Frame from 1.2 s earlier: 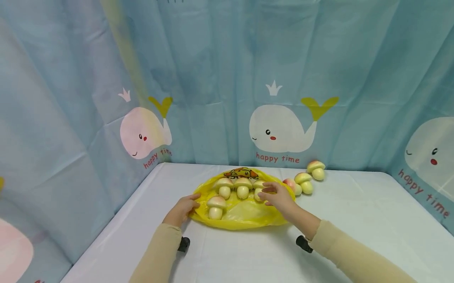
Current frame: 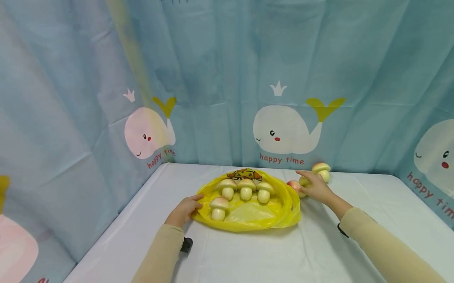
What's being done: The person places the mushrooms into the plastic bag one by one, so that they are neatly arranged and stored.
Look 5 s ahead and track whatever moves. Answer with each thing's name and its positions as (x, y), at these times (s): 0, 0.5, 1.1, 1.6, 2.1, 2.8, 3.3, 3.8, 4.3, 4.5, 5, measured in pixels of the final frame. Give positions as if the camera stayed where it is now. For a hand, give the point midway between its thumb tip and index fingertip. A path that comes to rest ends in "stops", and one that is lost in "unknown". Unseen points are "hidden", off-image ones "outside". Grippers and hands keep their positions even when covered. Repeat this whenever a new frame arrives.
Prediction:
cream toy mushroom with pink-tipped cap: (295, 188) (295, 188) (295, 189) (299, 190) (303, 186) (296, 181) (273, 187) (250, 202) (245, 208) (243, 210) (241, 211)
right hand: (295, 180) (293, 187) (289, 193) (293, 194) (302, 187) (296, 177) (272, 184) (249, 202) (245, 205) (242, 208) (241, 208)

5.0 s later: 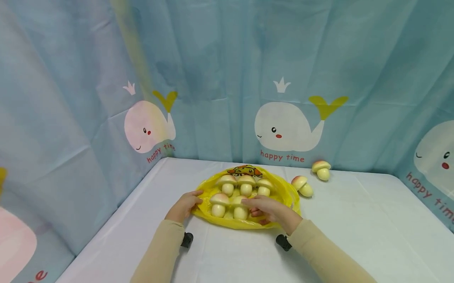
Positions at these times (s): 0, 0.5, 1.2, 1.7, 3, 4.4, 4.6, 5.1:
right hand: (241, 205) (239, 204) (244, 202) (265, 190) (295, 173) (301, 176) stops

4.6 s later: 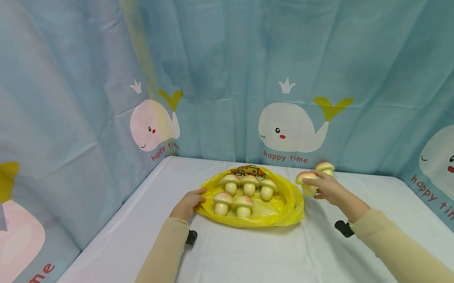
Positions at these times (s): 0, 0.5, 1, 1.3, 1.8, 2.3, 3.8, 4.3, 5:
cream toy mushroom with pink-tipped cap: (308, 183) (307, 182) (299, 179) (290, 184) (273, 199) (266, 209) stops
right hand: (304, 175) (305, 177) (296, 174) (289, 179) (272, 193) (262, 205) (272, 200) (293, 186) (323, 174)

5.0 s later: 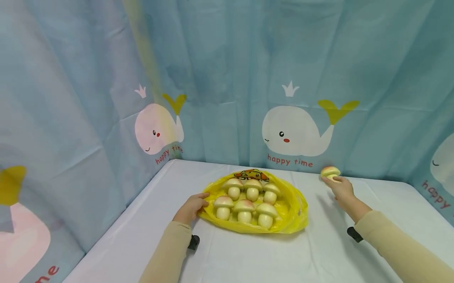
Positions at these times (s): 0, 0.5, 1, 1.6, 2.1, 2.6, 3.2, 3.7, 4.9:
cream toy mushroom with pink-tipped cap: (331, 175) (331, 175) (329, 174) (328, 174) (328, 174) (333, 176) (339, 180) (338, 183) (314, 197)

